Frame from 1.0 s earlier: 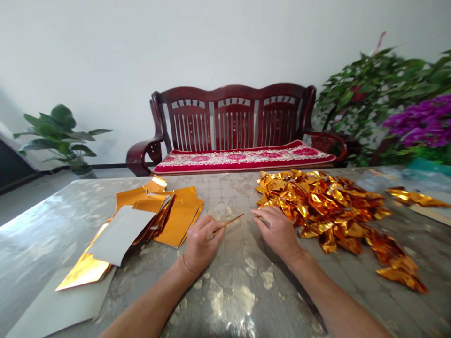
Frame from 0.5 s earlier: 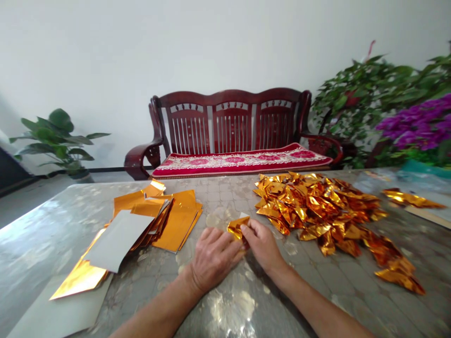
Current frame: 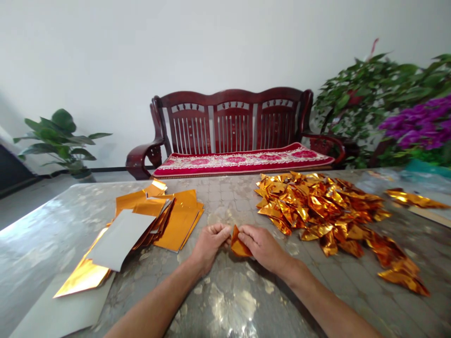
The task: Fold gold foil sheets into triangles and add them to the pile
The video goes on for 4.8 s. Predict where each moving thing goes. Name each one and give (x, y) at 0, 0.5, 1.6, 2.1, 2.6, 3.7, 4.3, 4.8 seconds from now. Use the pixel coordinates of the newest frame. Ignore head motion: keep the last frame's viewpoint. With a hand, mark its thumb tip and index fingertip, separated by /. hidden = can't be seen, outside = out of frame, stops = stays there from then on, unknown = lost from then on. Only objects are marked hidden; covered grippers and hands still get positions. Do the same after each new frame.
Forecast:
folded gold foil piece: (238, 243) (238, 244) (234, 226) stops
left hand: (234, 226)/(231, 238) (234, 231)/(231, 235) (226, 223)/(220, 227) (227, 224)/(220, 226) (224, 222)/(219, 226) (225, 220)/(219, 227) (224, 220)/(218, 228) (228, 222)/(220, 229)
right hand: (238, 233)/(242, 245) (240, 234)/(239, 241) (250, 221)/(246, 212) (251, 221)/(247, 221) (250, 222)/(248, 227) (250, 217)/(245, 213) (246, 224)/(240, 216) (246, 221)/(246, 221)

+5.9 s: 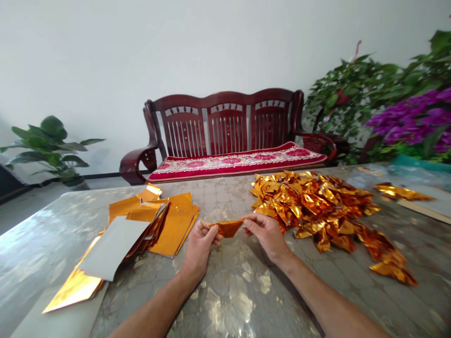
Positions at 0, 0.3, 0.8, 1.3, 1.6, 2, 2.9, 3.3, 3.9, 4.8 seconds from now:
left hand: (220, 224)/(213, 229) (222, 225)/(215, 231) (221, 226)/(216, 230) (222, 226)/(214, 230) (218, 226)/(211, 230) (216, 224)/(208, 227) (222, 229)/(216, 228) (222, 233)/(226, 236) (222, 233)/(227, 234) (223, 233)/(228, 237)
right hand: (244, 220)/(241, 221) (244, 221)/(243, 225) (244, 222)/(246, 223) (242, 229)/(234, 223) (243, 221)/(234, 222) (238, 225)/(233, 217) (241, 227)/(245, 224) (242, 228)/(240, 230) stops

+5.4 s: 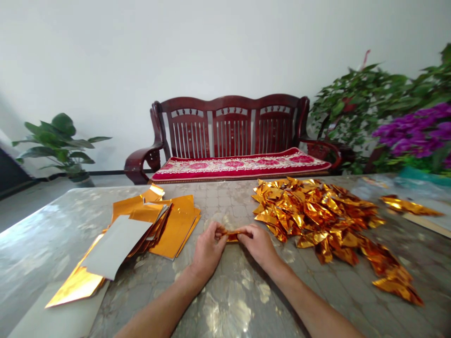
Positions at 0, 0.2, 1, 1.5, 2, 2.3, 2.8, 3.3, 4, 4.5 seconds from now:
folded gold foil piece: (232, 235) (232, 234) (232, 231) (237, 230) stops
left hand: (226, 235)/(225, 234) (224, 235)/(226, 232) (229, 229)/(229, 228) (235, 225)/(230, 229) (234, 223)/(230, 230) (237, 223)/(231, 231) (238, 223)/(232, 231) stops
right hand: (241, 235)/(235, 233) (240, 232)/(233, 230) (240, 228)/(238, 229) (242, 225)/(242, 229) (241, 225)/(240, 230) (243, 225)/(243, 231) (245, 225)/(244, 230) (244, 225)/(243, 230) (242, 226)/(242, 230) (241, 227)/(241, 231)

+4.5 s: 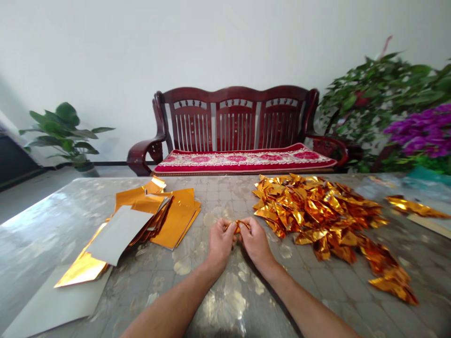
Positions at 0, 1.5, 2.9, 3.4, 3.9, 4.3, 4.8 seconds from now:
left hand: (239, 220)/(233, 227) (234, 218)/(236, 221) (233, 214)/(234, 221) (229, 211)/(232, 219) (233, 213)/(233, 223) (234, 214)/(235, 224) (236, 220)/(237, 219)
right hand: (240, 222)/(240, 226) (247, 221)/(238, 216) (249, 215)/(242, 210) unknown

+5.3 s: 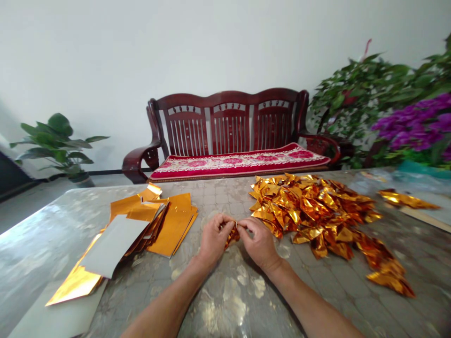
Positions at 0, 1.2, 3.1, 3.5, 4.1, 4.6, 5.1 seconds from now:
folded gold foil piece: (233, 235) (231, 242) (237, 237) (231, 233) (239, 226) (236, 229) (237, 231)
left hand: (232, 223)/(234, 226) (232, 226)/(233, 229) (224, 227)/(223, 221) (221, 225)/(218, 219) (223, 222)/(222, 218) (231, 223)/(236, 224) (235, 227)/(237, 227)
right hand: (240, 225)/(236, 228) (235, 227)/(235, 230) (245, 224)/(241, 221) (255, 240)/(241, 233) (241, 232)/(238, 233) (240, 227)/(239, 229) (240, 227)/(240, 231)

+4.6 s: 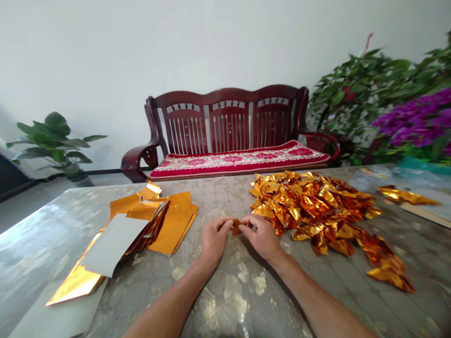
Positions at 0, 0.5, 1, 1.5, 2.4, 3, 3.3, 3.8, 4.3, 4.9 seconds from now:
folded gold foil piece: (236, 227) (237, 229) (238, 228) (234, 214) (234, 216) (239, 217) (239, 220) (242, 227) (236, 226) (234, 235)
left hand: (231, 221)/(236, 222) (235, 225)/(237, 225) (235, 228)/(240, 230) (226, 215)/(223, 218) (229, 223)/(227, 225) (229, 226)/(230, 228) (230, 229)/(232, 231) (241, 238)/(238, 231) (237, 231)/(238, 227) (233, 226)/(235, 226)
right hand: (240, 225)/(240, 227) (240, 225)/(240, 229) (241, 225)/(237, 225) (256, 211)/(250, 207) (253, 212)/(246, 210) (252, 212)/(247, 210) (250, 214)/(246, 210) (251, 220)/(243, 210) (243, 229)/(234, 212) (240, 223)/(236, 219)

